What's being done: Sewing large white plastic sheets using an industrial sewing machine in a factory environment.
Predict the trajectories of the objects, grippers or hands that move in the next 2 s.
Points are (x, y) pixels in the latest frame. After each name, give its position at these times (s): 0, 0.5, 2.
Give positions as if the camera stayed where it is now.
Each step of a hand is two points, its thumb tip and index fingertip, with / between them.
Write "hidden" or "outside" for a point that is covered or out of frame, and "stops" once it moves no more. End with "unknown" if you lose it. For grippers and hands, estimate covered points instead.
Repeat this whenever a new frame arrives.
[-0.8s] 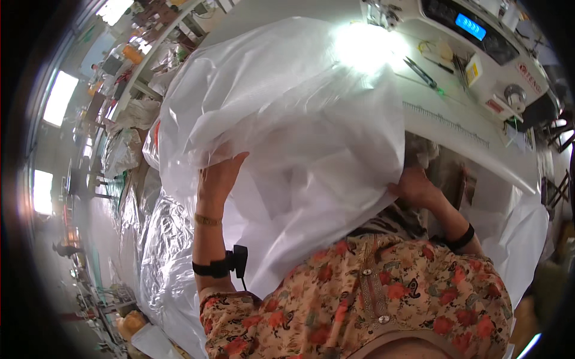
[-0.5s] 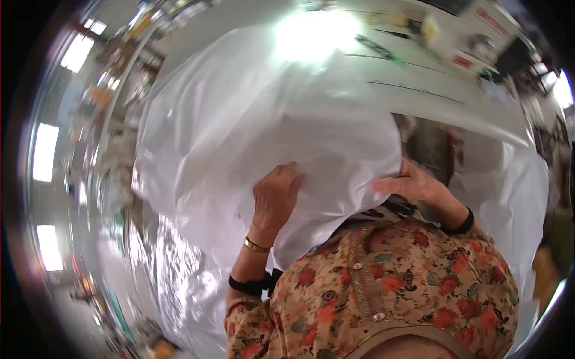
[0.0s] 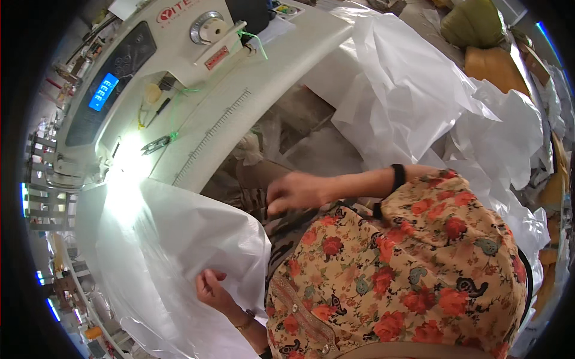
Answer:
left hand: (207, 270)/(214, 273) (217, 255)/(221, 253) (214, 249)/(216, 245)
right hand: (270, 213)/(273, 205) (400, 144)/(407, 123) (402, 151)/(401, 157)

